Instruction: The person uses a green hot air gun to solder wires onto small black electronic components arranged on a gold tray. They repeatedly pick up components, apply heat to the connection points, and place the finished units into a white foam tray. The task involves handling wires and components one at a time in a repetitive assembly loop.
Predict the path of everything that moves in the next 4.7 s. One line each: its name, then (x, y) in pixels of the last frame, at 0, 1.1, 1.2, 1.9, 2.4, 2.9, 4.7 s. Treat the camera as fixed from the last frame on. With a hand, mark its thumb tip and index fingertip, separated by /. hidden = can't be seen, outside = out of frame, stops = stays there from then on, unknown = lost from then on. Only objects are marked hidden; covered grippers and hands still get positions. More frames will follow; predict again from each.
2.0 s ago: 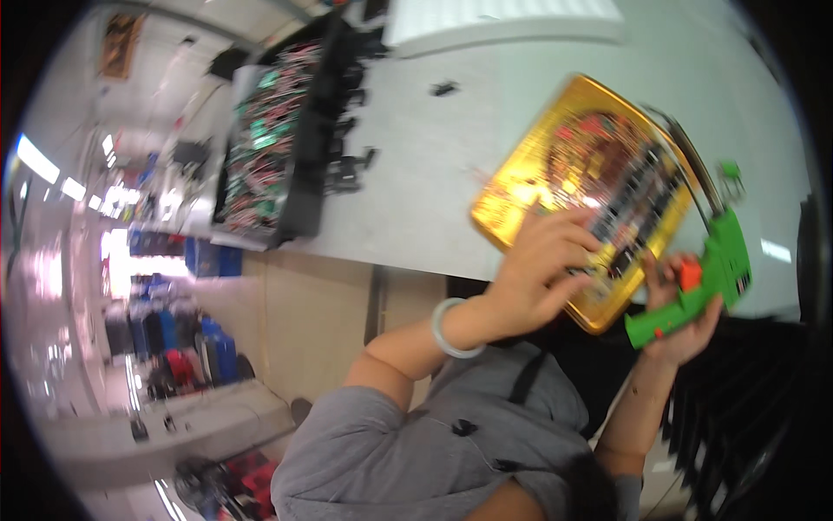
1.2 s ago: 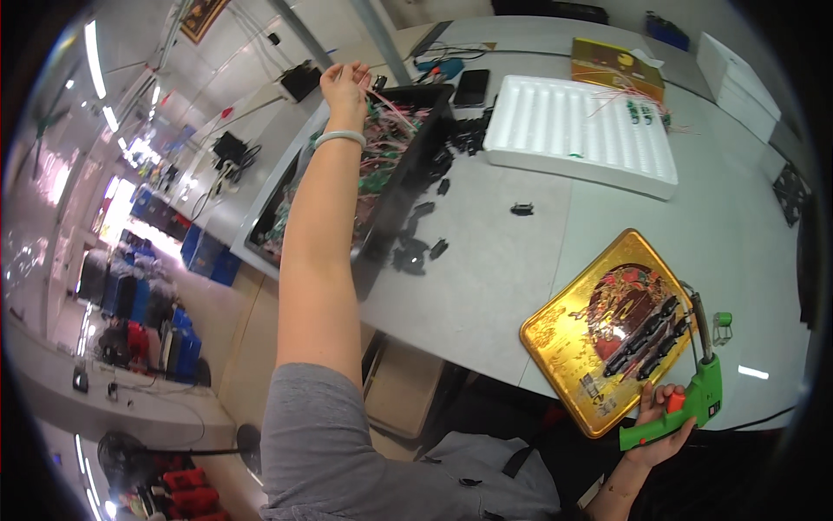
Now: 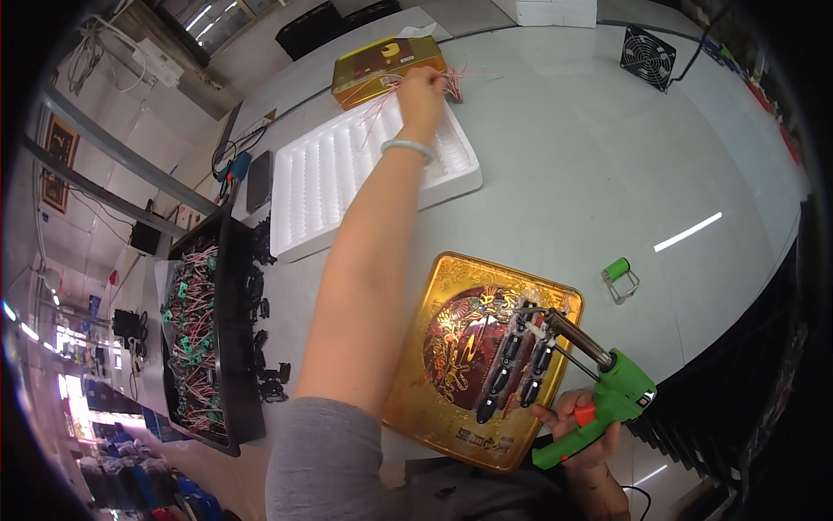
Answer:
green soldering gun: (622, 391) (669, 436) (668, 454) (565, 480) (587, 450) (601, 430) (627, 444)
gold tin tray: (482, 358) (482, 358) (482, 358) (482, 358) (482, 358) (479, 370) (473, 385)
green circuit board with wires: (446, 83) outside outside (469, 518) (457, 468) (443, 410) (398, 417)
left hand: (437, 81)/(432, 75) (303, 483)/(288, 472) (341, 517)/(324, 498) outside/(479, 505) (434, 452)/(421, 451) (452, 376)/(444, 380) (479, 411)/(470, 415)
right hand: (620, 423)/(580, 402) (652, 469)/(627, 439) (644, 488)/(622, 453) (495, 514)/(506, 473) (522, 486)/(534, 442) (553, 475)/(554, 424) (622, 481)/(600, 445)

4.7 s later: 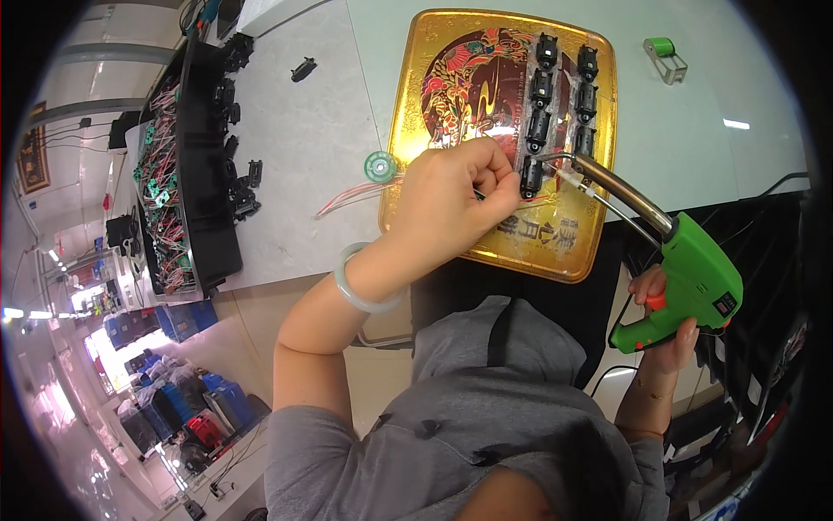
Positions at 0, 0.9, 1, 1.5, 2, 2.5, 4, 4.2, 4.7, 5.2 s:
green soldering gun: (700, 271) (698, 260) (698, 261) (699, 263) (699, 266) (715, 262) (706, 294) (699, 293) (691, 269) (689, 263)
green circuit board with wires: (394, 178) (391, 180) (391, 180) (392, 178) (390, 178) (390, 177) (421, 159) (442, 170) (449, 173) (453, 173)
left hand: (510, 181)/(498, 187) (509, 185)/(498, 187) (509, 186)/(499, 188) (511, 184)/(499, 189) (510, 183)/(500, 188) (506, 181)/(497, 186) (474, 212)/(478, 205) (480, 212)/(482, 204) (491, 210)/(485, 212) (491, 210)/(484, 209)
right hand: (696, 326)/(664, 268) (701, 317)/(667, 259) (700, 317)/(666, 260) (698, 317)/(664, 270) (700, 322)/(665, 273) (722, 318)/(674, 265) (683, 350)/(647, 273) (681, 344)/(648, 279) (694, 319)/(647, 289) (690, 315)/(650, 262)

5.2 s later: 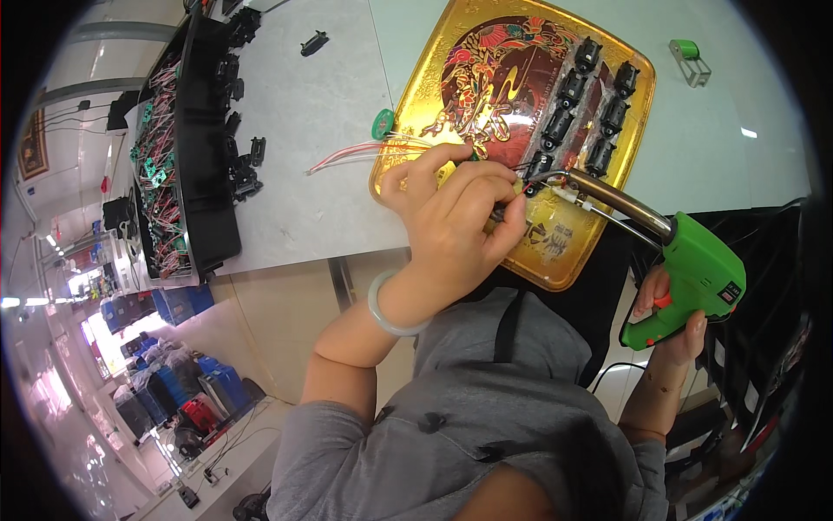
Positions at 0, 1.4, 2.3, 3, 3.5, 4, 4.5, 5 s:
green soldering gun: (703, 266) (688, 285) (685, 201) (713, 271) (694, 274) (692, 274) (714, 248) (686, 203)
right hand: (702, 318)/(664, 261) (683, 332)/(646, 306) (701, 252)/(632, 197) (716, 326)/(659, 269) (697, 324)/(645, 276) (696, 322)/(643, 276) (725, 302)/(661, 246) (704, 255)/(630, 201)

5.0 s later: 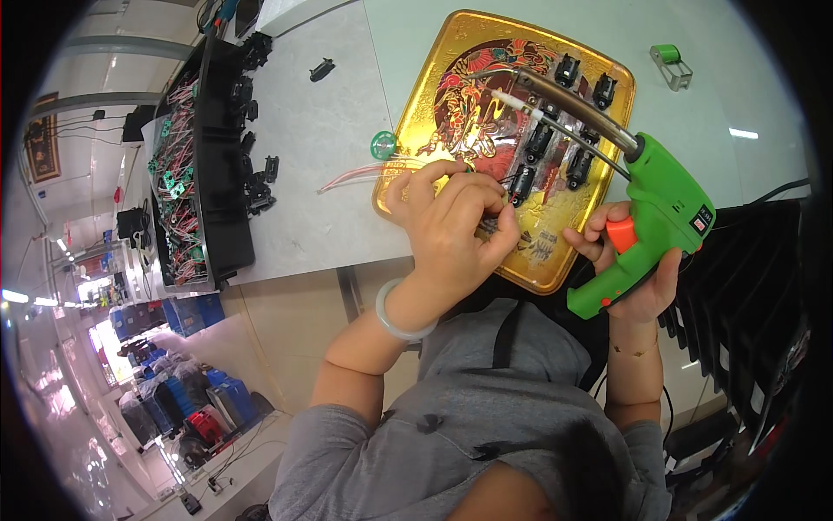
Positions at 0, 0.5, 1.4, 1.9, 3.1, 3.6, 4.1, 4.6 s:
green soldering gun: (668, 202) (672, 200) (679, 181) (679, 202) (732, 184) (731, 187) (731, 182) (734, 180)
green circuit board with wires: (469, 168) (383, 143) (146, 138) hidden hidden hidden hidden hidden
left hand: (503, 207)/(496, 203) (461, 187)/(446, 175) (107, 149)/(112, 144) (158, 94)/(157, 92) outside outside unknown
right hand: (690, 251)/(612, 206) (688, 254)/(634, 198) (693, 220)/(649, 172) (688, 247)/(643, 192) (734, 224)/(695, 177) (731, 227)/(692, 178) (732, 225)/(694, 176) (730, 217)/(693, 169)

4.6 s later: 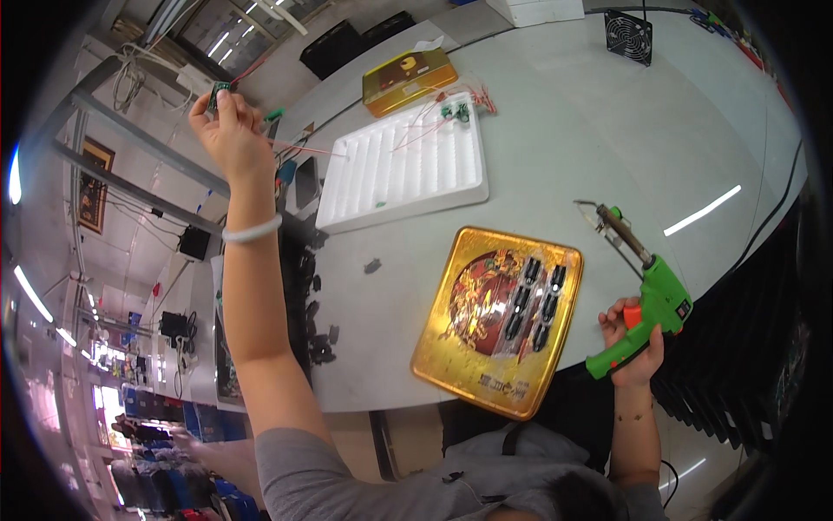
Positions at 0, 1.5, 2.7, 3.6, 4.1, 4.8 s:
green soldering gun: (664, 297) (628, 361) (660, 379) (658, 374) (659, 374) (679, 369)
green circuit board with wires: (221, 95) (440, 343) (503, 339) stops
left hand: (231, 93)/(225, 94) (472, 360)/(464, 352) (521, 340)/(514, 341) stops
right hand: (662, 326)/(629, 304) (605, 391)/(589, 355) (658, 411)/(628, 398) (658, 405)/(631, 387) (659, 405)/(631, 392) (687, 401)/(647, 389)

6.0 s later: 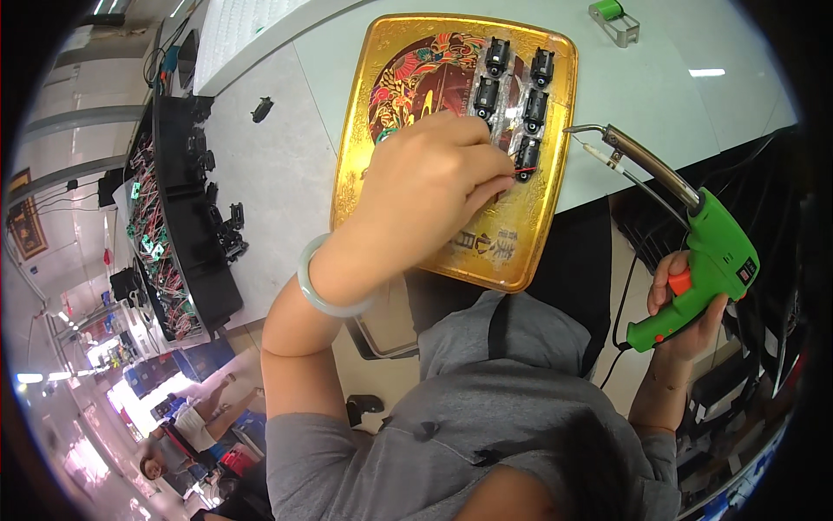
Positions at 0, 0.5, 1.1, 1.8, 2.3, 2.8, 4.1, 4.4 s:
green soldering gun: (720, 247) (707, 248) (702, 237) (700, 234) (697, 233) (693, 237) (706, 247) (669, 238)
left hand: (491, 181)/(495, 172) (495, 193)/(491, 193) (501, 191)/(491, 183) (500, 187)/(491, 179) (500, 186)/(491, 177) (499, 188)/(492, 179) (490, 188)/(484, 187) (467, 187)/(464, 188)
right hand: (733, 297)/(675, 261) (718, 301)/(663, 257) (716, 279)/(663, 260) (715, 275)/(662, 261) (709, 272)/(659, 256) (703, 279)/(656, 264) (712, 295)/(651, 263) (672, 275)/(642, 241)

